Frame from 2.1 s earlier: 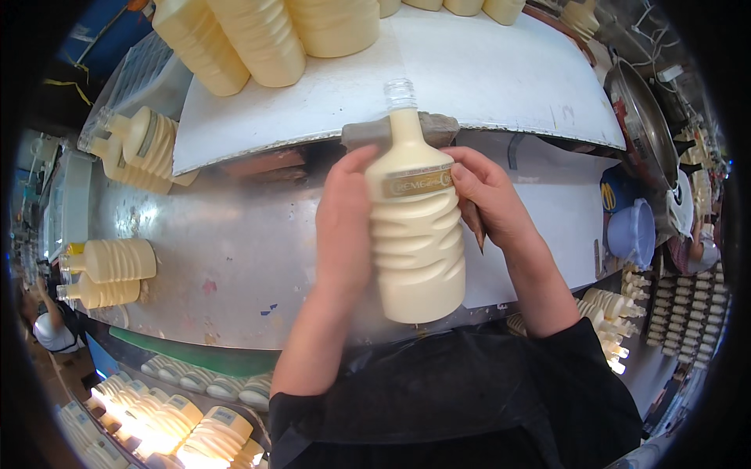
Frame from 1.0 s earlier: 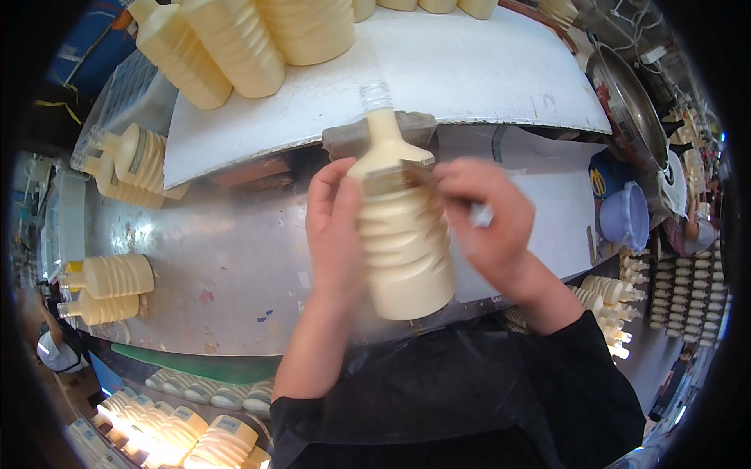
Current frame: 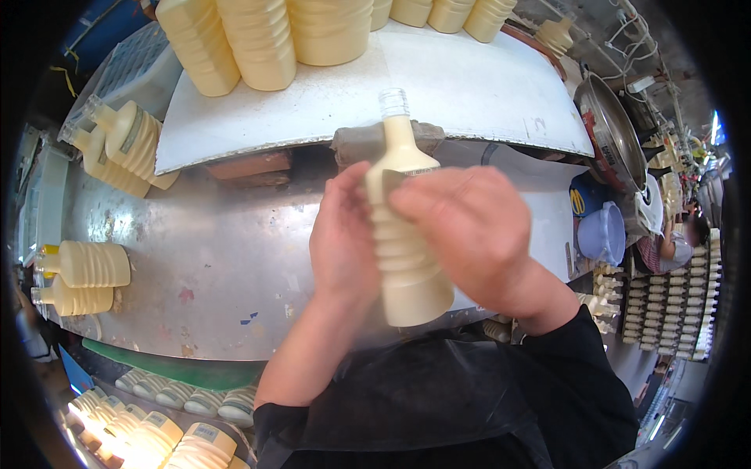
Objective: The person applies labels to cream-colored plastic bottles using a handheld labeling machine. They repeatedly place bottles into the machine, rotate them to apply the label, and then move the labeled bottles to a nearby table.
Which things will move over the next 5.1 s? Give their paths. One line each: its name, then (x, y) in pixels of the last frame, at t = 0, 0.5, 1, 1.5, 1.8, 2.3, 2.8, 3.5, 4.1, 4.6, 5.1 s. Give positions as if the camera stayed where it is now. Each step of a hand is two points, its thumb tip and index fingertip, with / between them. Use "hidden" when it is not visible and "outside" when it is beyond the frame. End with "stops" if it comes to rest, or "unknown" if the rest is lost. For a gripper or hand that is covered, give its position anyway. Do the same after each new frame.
flat brown scraper: (395, 188) (367, 137) (472, 169) (456, 262) (434, 245) (453, 232) (422, 111) (452, 137) (389, 121) (406, 137) (437, 136)
left hand: (326, 181)/(365, 166) (323, 184)/(364, 165) (336, 190)/(354, 163) (370, 196)/(344, 158) (358, 173)/(350, 162) (331, 173)/(351, 164) (361, 178)/(364, 162) (357, 203)/(361, 189) (433, 230)/(375, 176) (397, 198)/(352, 168) (347, 188)/(360, 174)
right hand: (433, 215)/(408, 195) (394, 153)/(390, 115) (482, 152)/(472, 132) (428, 221)/(422, 175) (397, 189)/(414, 193) (422, 164)/(394, 175) (434, 123)/(433, 88) (466, 131)/(460, 103) (405, 133)/(406, 94) (420, 141)/(419, 98) (447, 139)/(451, 108)

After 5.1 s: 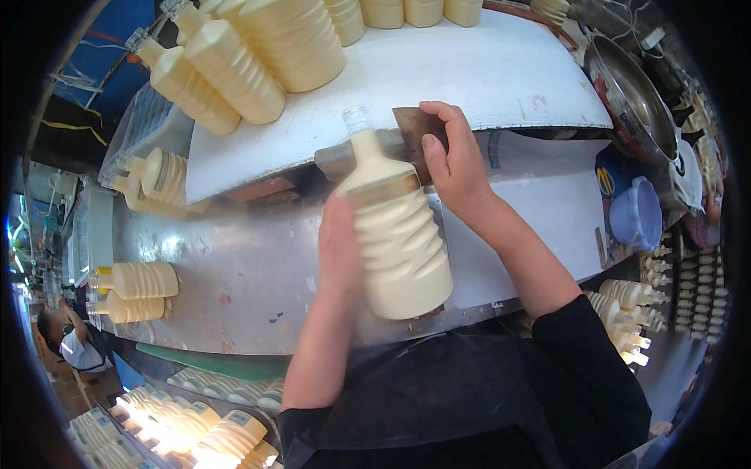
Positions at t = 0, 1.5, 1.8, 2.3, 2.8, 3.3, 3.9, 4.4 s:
cream ribbed bottle with gold label: (393, 226) (389, 225) (390, 224) (388, 199) (370, 233) (381, 225) (376, 223) (429, 239)
flat brown scraper: (417, 138) (414, 140) (402, 147) (469, 229) (507, 283) (507, 306) (512, 316) hidden
left hand: (341, 200)/(357, 184) (332, 194)/(355, 183) (386, 251)/(348, 198) (393, 266)/(352, 226) (375, 278)/(331, 232) (384, 267)/(336, 227) (372, 260)/(328, 222) (432, 252)/(386, 190)
right hand: (428, 139)/(425, 107) (425, 135)/(422, 105) (417, 145)/(414, 111) (363, 251)/(355, 241) (501, 238)/(497, 244) (502, 266)/(505, 254) (509, 282)/(512, 270) (571, 254)/(570, 237)

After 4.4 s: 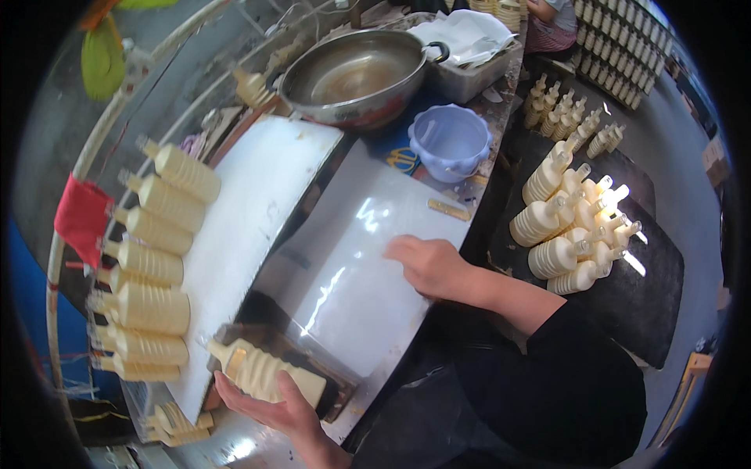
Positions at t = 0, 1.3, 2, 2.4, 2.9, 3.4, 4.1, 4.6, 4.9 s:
cream ribbed bottle with gold label: (265, 374) (272, 374) (285, 372) stops
flat brown scraper: hidden (498, 89) (488, 88) (486, 86) (484, 75) (489, 59) (495, 39) (497, 50) (502, 72)
white paper sheets: (466, 38) (466, 30) (460, 30) (457, 30) (457, 28) (453, 30) (446, 25) (450, 25) (459, 26)
left hand: (277, 377)/(217, 375) (238, 322)/(196, 310) (242, 317)/(216, 304) stops
right hand: (408, 262)/(390, 256) (478, 61)/(474, 54) (470, 64)/(466, 62) (470, 61)/(471, 59) (466, 44)/(473, 50) (481, 26)/(486, 31) (493, 7)/(497, 15) (493, 16)/(496, 21) (494, 41)/(496, 40)

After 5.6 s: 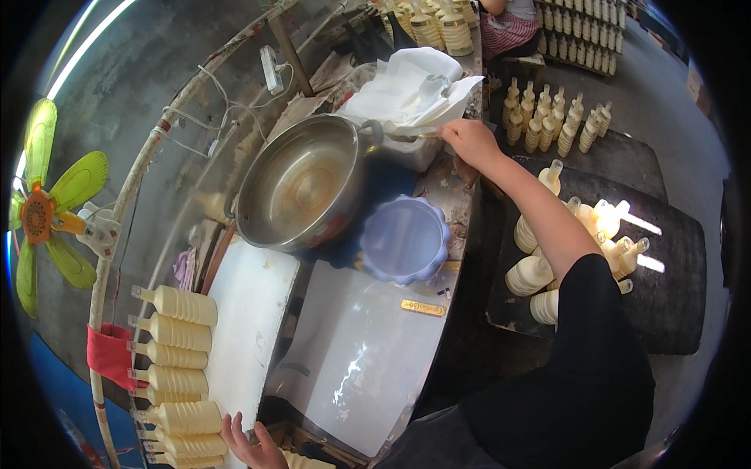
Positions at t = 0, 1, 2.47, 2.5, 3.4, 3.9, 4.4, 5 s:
flat brown scraper: (467, 169) (467, 101) (466, 91) (466, 89) (471, 65) (481, 64) (480, 48) (469, 215)
translucent label strip: hidden hidden (443, 70) (442, 69) (443, 59) (436, 59) (416, 58) (352, 247)
left hand: (257, 422)/(236, 412) (257, 425)/(239, 415) (264, 425)/(245, 417) (264, 424)/(244, 417) (253, 411)/(233, 398) (258, 403)/(241, 386) (263, 398)/(245, 378) (326, 264)/(355, 211)
right hand: (438, 131)/(447, 135) (449, 75)/(448, 68) (444, 60)/(449, 62) (444, 59)/(448, 62) (437, 39)/(441, 48) (429, 34)/(435, 41) (410, 10)/(412, 17) (325, 239)/(342, 230)

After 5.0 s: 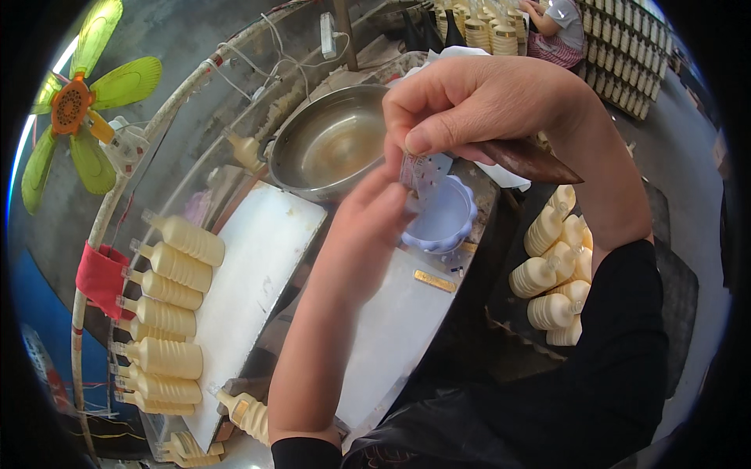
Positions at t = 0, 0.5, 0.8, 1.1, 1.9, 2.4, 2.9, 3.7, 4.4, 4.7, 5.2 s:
cream ribbed bottle with gold label: (252, 416) (252, 416) (252, 416) (252, 416) (252, 416) (252, 416) (252, 416) (252, 416) (252, 416) (252, 416) (255, 438)
flat brown scraper: (528, 161) (518, 157) (503, 103) (474, 80) (392, 134) (328, 261) (302, 394) (334, 428) (352, 436) (354, 426) (352, 434)
white paper sheets: (487, 158) (474, 118) (476, 97) (439, 82) (460, 94) stops
translucent label strip: (420, 176) (328, 229) (286, 254) (217, 336) (274, 368) (296, 358) (266, 403) (294, 439) (302, 435) stops
left hand: (398, 183)/(416, 156) (325, 247)/(319, 249) (281, 272)/(273, 274) (215, 347)/(210, 346) (270, 375)/(264, 375) (291, 361)/(293, 349) (271, 415)/(269, 409) (287, 448)/(287, 442) (283, 444)/(291, 445) (287, 448)/(281, 439) (291, 443)/(282, 435)
right hand: (409, 155)/(419, 157) (490, 141)/(497, 124) (485, 80)/(478, 66) (462, 62)/(467, 55) (374, 138)/(371, 125) (267, 285)/(284, 284) (264, 402)/(266, 393) (295, 433)/(293, 424) (308, 422)/(312, 418) (307, 411)/(305, 398) (301, 418)/(302, 406)

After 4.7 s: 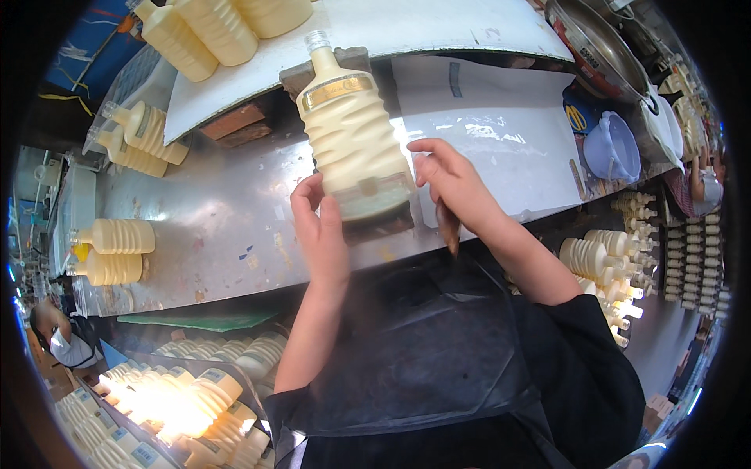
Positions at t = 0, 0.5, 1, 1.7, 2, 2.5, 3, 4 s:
left hand: (328, 195)/(321, 179) (338, 193)/(320, 175) (366, 189)/(314, 163) (363, 182)/(313, 161) (364, 182)/(314, 160) (377, 187)/(312, 164) unknown
right hand: (415, 166)/(410, 152) (403, 166)/(393, 157) (399, 158)/(389, 157) (385, 173)/(395, 160) (397, 168)/(390, 158) (404, 167)/(390, 157) (400, 168)/(389, 155) (395, 186)/(397, 159)

